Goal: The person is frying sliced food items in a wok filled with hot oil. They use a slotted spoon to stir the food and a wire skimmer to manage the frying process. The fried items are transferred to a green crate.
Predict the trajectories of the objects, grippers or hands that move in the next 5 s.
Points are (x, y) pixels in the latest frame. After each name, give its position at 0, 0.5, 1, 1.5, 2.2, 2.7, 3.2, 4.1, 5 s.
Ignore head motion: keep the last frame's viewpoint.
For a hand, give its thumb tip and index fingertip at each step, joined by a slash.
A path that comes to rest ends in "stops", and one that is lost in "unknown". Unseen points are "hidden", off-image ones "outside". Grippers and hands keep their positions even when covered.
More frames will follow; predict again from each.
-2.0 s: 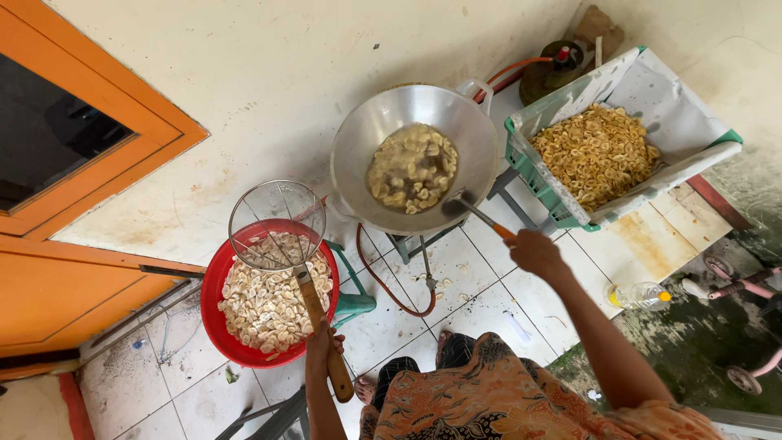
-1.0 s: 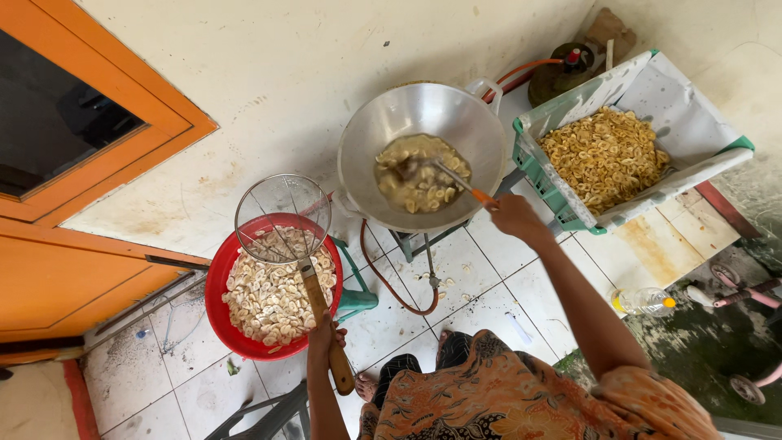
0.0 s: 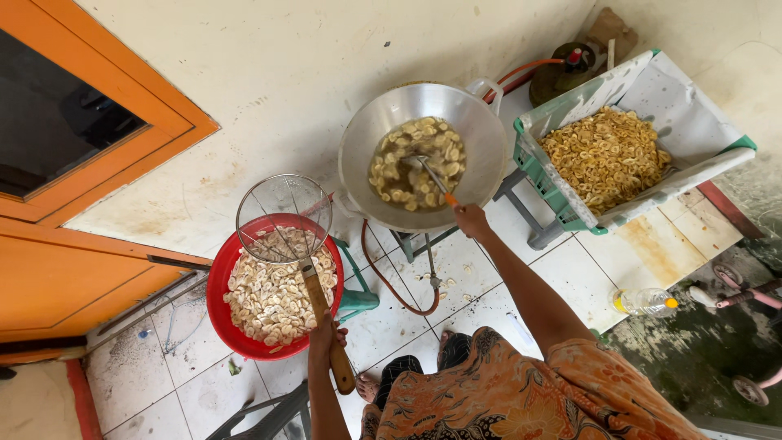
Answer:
metal spatula with orange handle: (436, 181) (487, 199) (456, 196) (444, 170) (464, 204) (443, 177) (507, 193) (441, 172) (450, 206)
right hand: (454, 203)/(458, 221) (521, 218)/(535, 234) (483, 232)/(482, 232) (470, 192)/(473, 209) (492, 235)/(497, 241) (464, 196)/(461, 211) (546, 213)/(563, 228) (464, 194)/(461, 209) (472, 239)/(475, 248)

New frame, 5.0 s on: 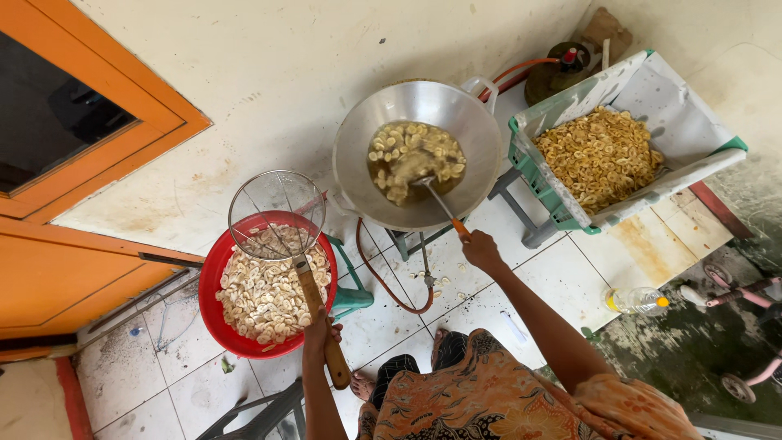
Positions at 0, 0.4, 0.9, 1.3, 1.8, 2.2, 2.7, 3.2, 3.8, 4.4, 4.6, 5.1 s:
metal spatula with orange handle: (444, 205) (429, 177) (480, 184) (469, 195) (440, 170) (474, 176) (448, 204) (431, 172) (481, 210) (434, 180) (436, 169) (461, 224)
right hand: (464, 238)/(468, 247) (446, 200)/(446, 218) (519, 205)/(533, 221) (501, 230)/(507, 232) (461, 194)/(459, 210) (511, 195)/(522, 213) (471, 235)/(480, 238) (453, 196)/(452, 210) (510, 231)/(519, 240) (455, 203)/(456, 219) (462, 193)/(460, 209) (496, 250)/(504, 257)

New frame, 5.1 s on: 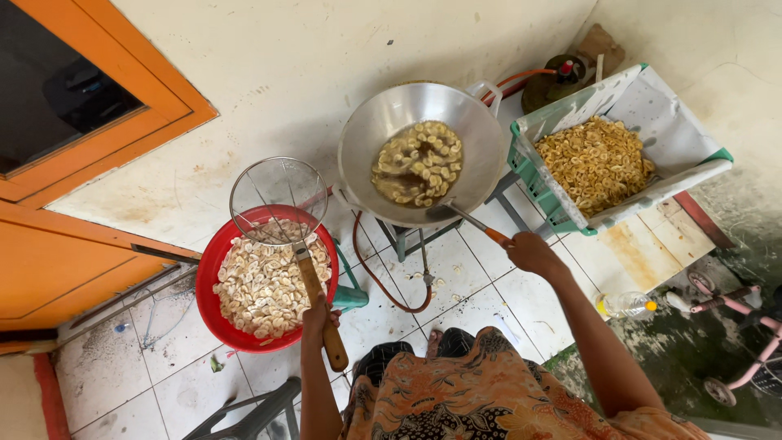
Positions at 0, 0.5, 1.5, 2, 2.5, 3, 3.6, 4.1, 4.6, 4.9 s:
wire skimmer with wooden handle: (298, 241) (288, 245) (300, 250) (303, 263) (306, 257) (310, 255) (312, 254) stops
metal spatula with orange handle: (470, 219) (424, 204) (473, 223) (446, 196) (465, 166) (484, 208) (448, 173) (509, 185) (485, 186) (471, 166)
left hand: (321, 292)/(332, 307) (304, 299)/(313, 317) (325, 313)/(324, 321) (336, 311)/(337, 325) (342, 305)/(341, 315) (346, 302)/(346, 314) stops
right hand: (505, 244)/(512, 252) (436, 231)/(441, 246) (505, 252)/(510, 264) (465, 224)/(477, 241) (493, 194)/(497, 207) (512, 235)/(520, 239) (475, 195)/(476, 208) (554, 208)/(557, 214) (512, 217)/(521, 222) (494, 191)/(502, 200)

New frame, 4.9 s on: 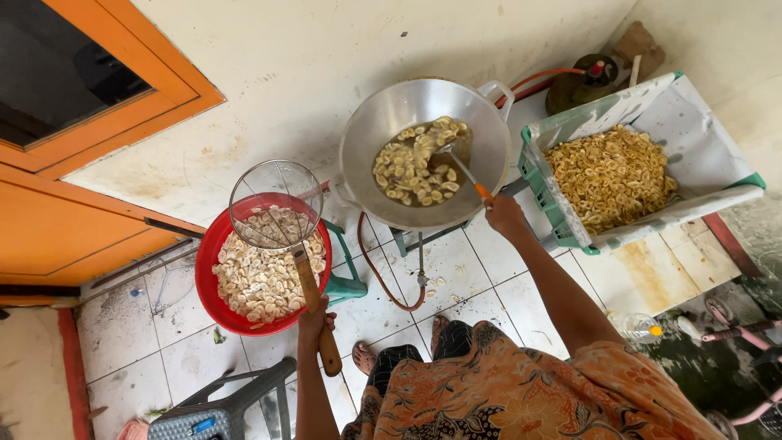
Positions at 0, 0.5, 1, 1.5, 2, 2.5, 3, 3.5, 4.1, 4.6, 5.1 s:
metal spatula with orange handle: (466, 172) (441, 174) (476, 223) (447, 202) (438, 161) (452, 185) (475, 213) (479, 223) (441, 183) (476, 200) (440, 211)
right hand: (486, 201)/(494, 211) (460, 200)/(465, 211) (512, 253)/(519, 266) (470, 237)/(475, 242) (456, 190)/(459, 205) (473, 214)/(481, 223) (501, 252)/(509, 258) (508, 256)/(517, 261) (462, 211)/(468, 219) (515, 224)/(532, 241) (463, 244)/(472, 255)

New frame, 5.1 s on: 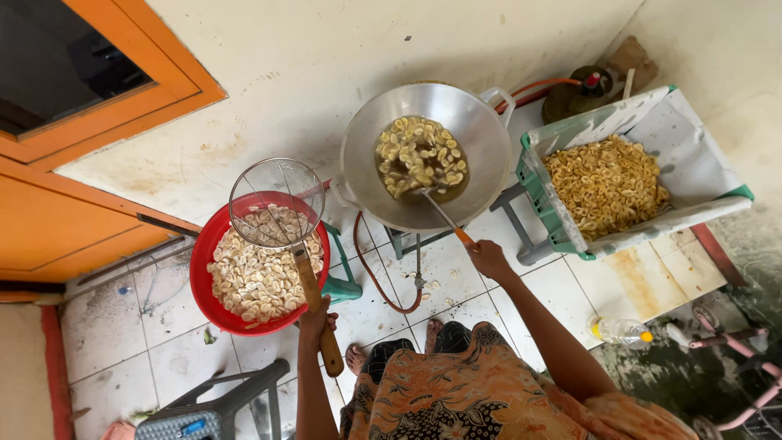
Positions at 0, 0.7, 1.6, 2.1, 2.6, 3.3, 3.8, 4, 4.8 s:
metal spatula with orange handle: (442, 213) (456, 202) (443, 191) (469, 185) (483, 196) (478, 159) (471, 216) (446, 207) (462, 181)
right hand: (465, 246)/(472, 257) (490, 236)/(493, 244) (460, 222)/(465, 236) (506, 215)/(514, 225) (507, 229)/(519, 233) (508, 185)/(508, 195) (503, 246)/(510, 247) (469, 237)/(476, 247) (505, 206)/(516, 223)

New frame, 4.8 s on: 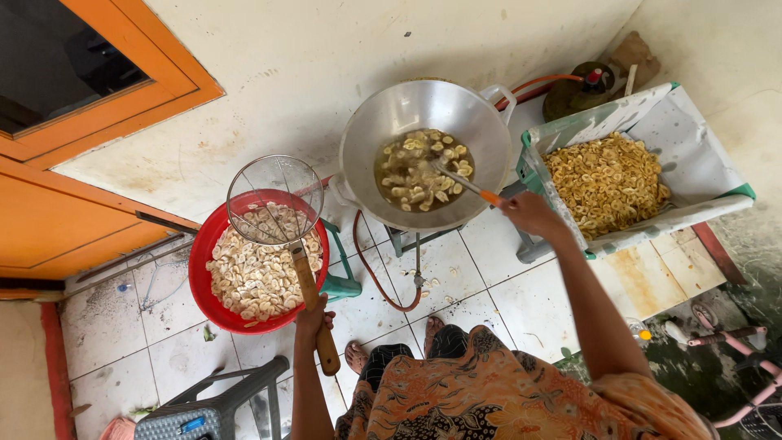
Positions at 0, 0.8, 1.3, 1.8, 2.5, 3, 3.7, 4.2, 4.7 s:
metal spatula with orange handle: (462, 181) (422, 198) (443, 160) (461, 201) (428, 207) (411, 190) (415, 179) (418, 161) (418, 164)
right hand: (504, 207)/(515, 223) (443, 225)/(443, 238) (466, 193)/(471, 202) (484, 239)/(492, 247) (450, 240)/(460, 246) (431, 219)/(440, 226) (440, 210)/(434, 227) (433, 195)/(439, 199) (431, 198)/(438, 201)

